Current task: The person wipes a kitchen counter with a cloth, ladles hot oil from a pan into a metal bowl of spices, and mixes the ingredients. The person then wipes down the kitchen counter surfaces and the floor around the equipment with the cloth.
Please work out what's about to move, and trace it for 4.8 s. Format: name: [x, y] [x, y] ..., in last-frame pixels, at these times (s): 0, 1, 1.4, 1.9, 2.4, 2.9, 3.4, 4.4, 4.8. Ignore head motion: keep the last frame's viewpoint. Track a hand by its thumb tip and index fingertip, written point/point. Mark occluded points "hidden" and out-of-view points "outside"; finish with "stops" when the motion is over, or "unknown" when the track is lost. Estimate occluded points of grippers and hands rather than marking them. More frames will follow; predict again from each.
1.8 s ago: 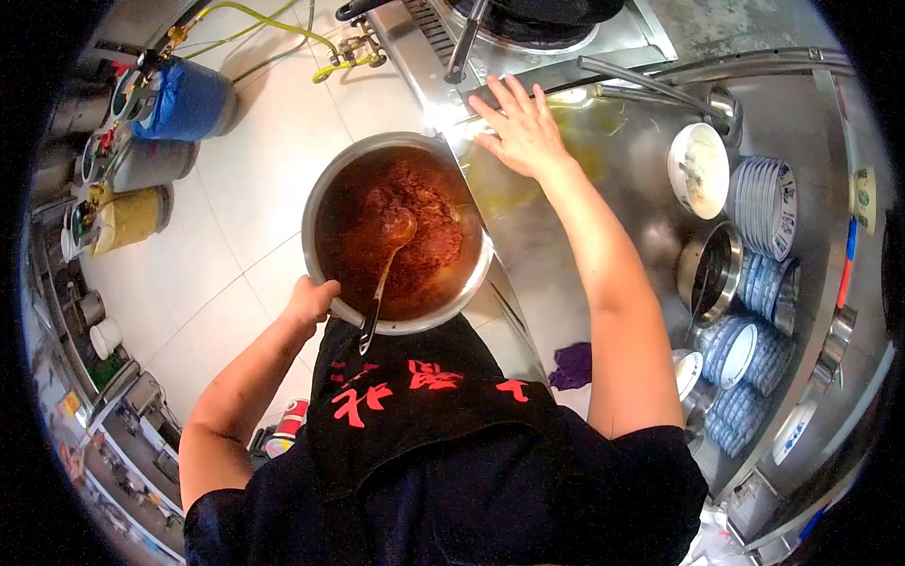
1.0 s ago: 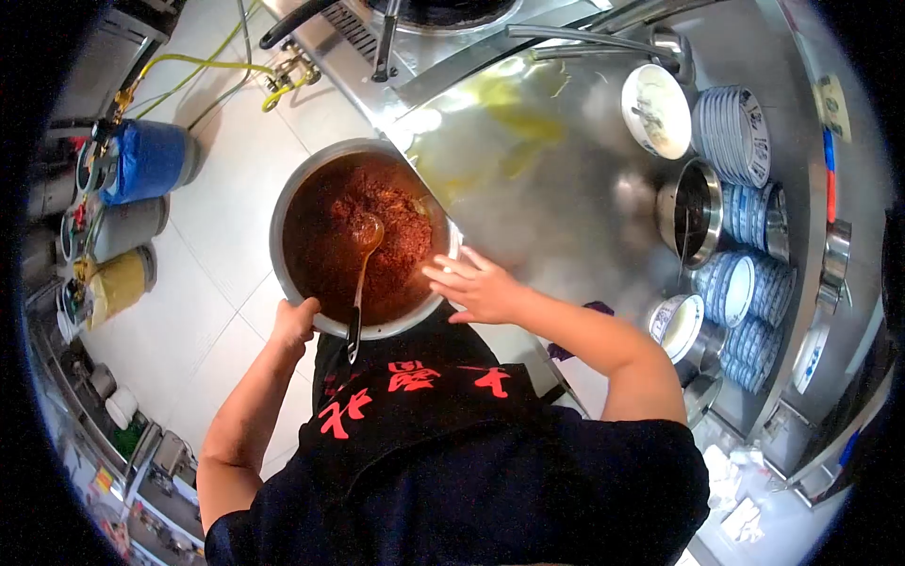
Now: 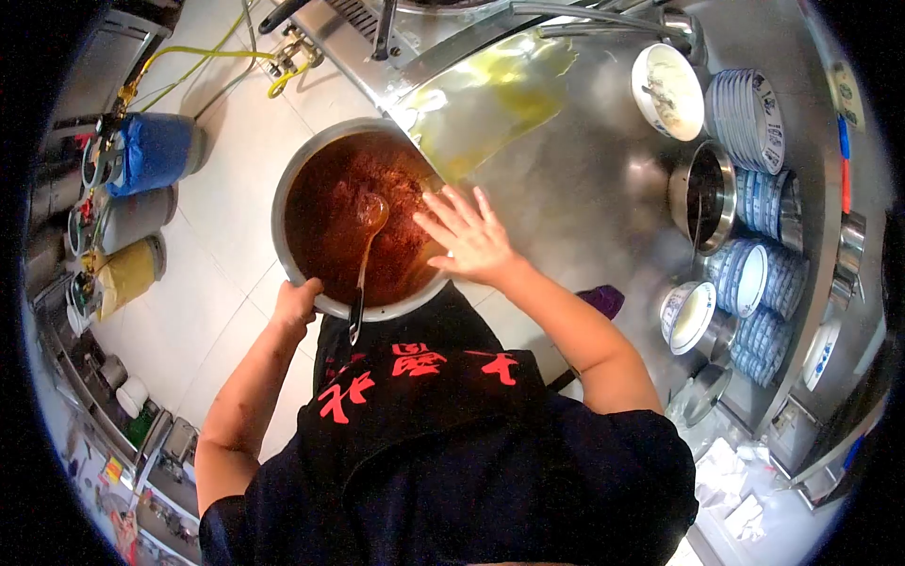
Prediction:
left hand: [318, 282]/[319, 287] [317, 268]/[317, 266] [325, 275]/[325, 265] [322, 282]/[319, 283] stops
right hand: [432, 264]/[421, 213] [471, 280]/[488, 241] [491, 262]/[517, 224] [585, 93]/[600, 69] [567, 95]/[568, 60] [540, 84]/[534, 54] [536, 96]/[537, 76] [653, 262]/[667, 239] [695, 249]/[716, 230]

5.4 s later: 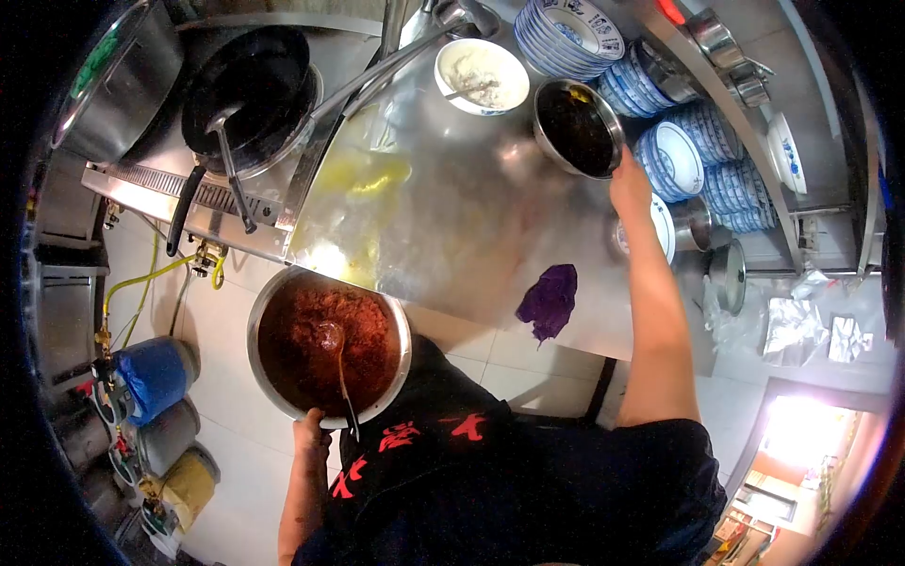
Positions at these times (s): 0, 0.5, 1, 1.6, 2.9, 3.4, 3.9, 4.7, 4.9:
small long-handled steel oil ladle: [600, 123] [636, 134] [601, 136] [383, 304] [415, 162] [408, 159] [370, 292] [377, 203] [379, 137]
right hand: [622, 169]/[626, 147] [658, 171]/[667, 144] [614, 197]/[612, 178] [437, 336]/[426, 320] [441, 204]/[441, 188] [436, 207]/[433, 193] [423, 312]/[413, 296] [423, 233]/[414, 221] [413, 172]/[408, 160]

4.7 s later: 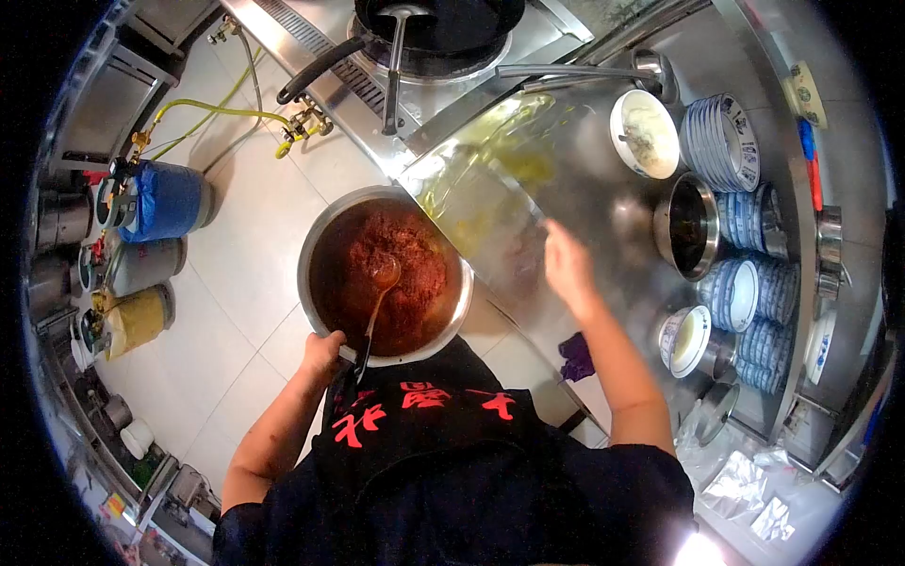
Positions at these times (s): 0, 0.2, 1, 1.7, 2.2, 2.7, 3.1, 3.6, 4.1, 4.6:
small long-handled steel oil ladle: [512, 184] [542, 128] [468, 225] [489, 195] [444, 240] [436, 239] [518, 169] [525, 159] [593, 128] [560, 130]
right hand: [550, 240]/[547, 224] [565, 181]/[565, 168] [516, 271]/[514, 253] [530, 252]/[530, 234] [502, 277]/[500, 259] [495, 279]/[491, 262] [545, 224]/[544, 212] [547, 210]/[548, 197] [605, 177]/[609, 165] [579, 184]/[581, 171]

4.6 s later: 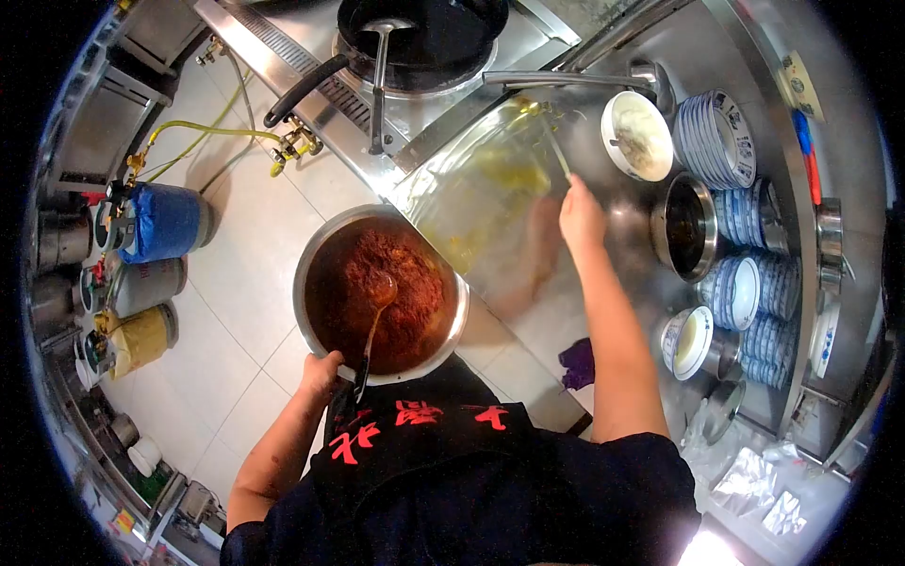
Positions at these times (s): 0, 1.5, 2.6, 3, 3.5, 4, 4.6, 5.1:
small long-handled steel oil ladle: [550, 139] [495, 179] [489, 257] [474, 272] [478, 282] [488, 282] [481, 275] [482, 305]
right hand: [571, 193]/[573, 180] [519, 226]/[521, 212] [520, 311]/[518, 296] [514, 317]/[515, 301] [514, 332]/[516, 315] [509, 349]/[515, 332] [500, 339]/[504, 323] [502, 365]/[504, 350]

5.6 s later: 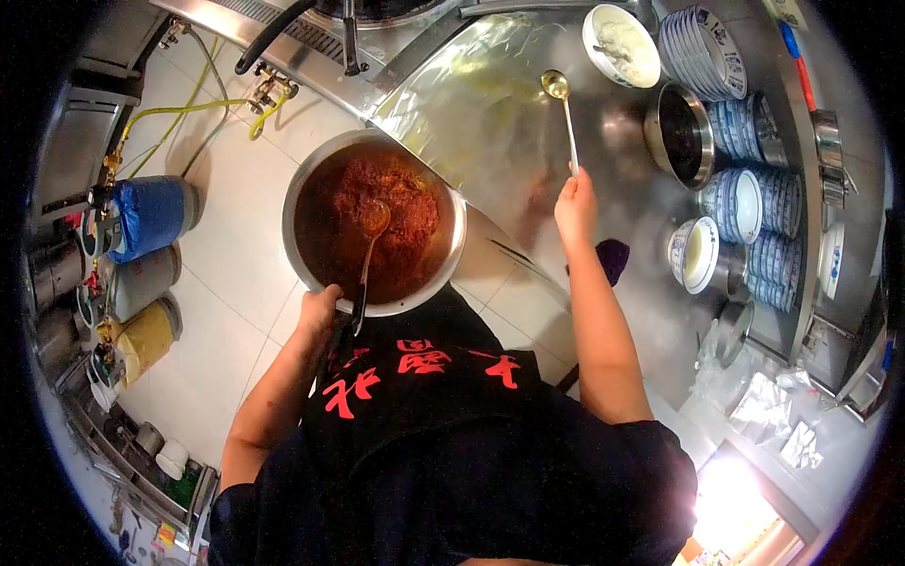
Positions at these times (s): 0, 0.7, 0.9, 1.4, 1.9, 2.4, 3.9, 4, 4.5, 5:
small long-handled steel oil ladle: [567, 123] [470, 188] [541, 111] [536, 103] [534, 115] [545, 115] [515, 90] [555, 60] [558, 47] [507, 72]
right hand: [565, 184]/[568, 171] [513, 235]/[513, 218] [558, 174]/[557, 161] [556, 161]/[554, 151] [554, 174]/[555, 161] [561, 177]/[562, 163] [546, 146]/[544, 132] [574, 111]/[574, 97] [582, 95]/[583, 80] [553, 119]/[551, 105]

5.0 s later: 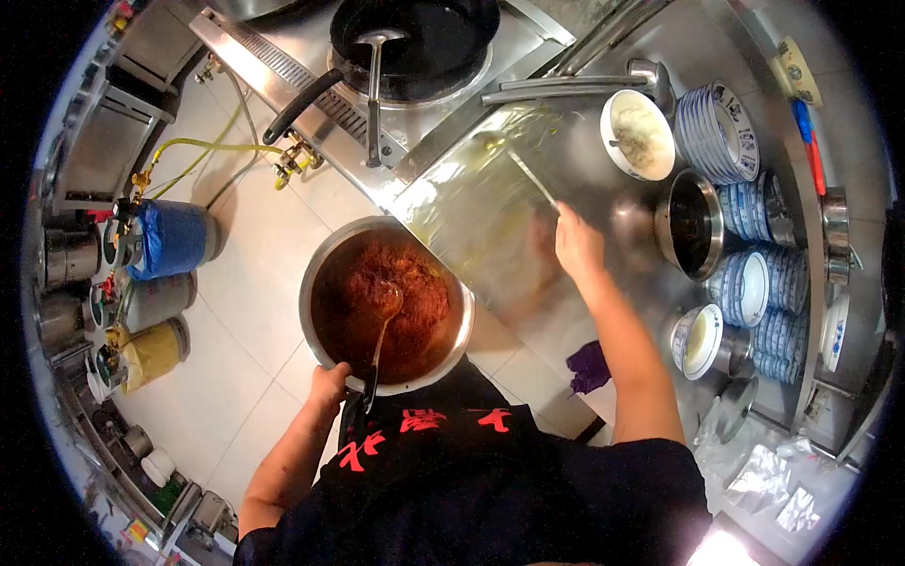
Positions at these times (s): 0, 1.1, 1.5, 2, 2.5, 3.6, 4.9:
small long-handled steel oil ladle: [523, 170] [462, 260] [507, 192] [491, 192] [419, 251] [476, 259] [475, 310]
right hand: [564, 221]/[563, 205] [509, 305]/[506, 286] [536, 244]/[535, 231] [515, 236]/[514, 222] [473, 294]/[468, 274] [506, 308]/[505, 293] [513, 364]/[514, 342]

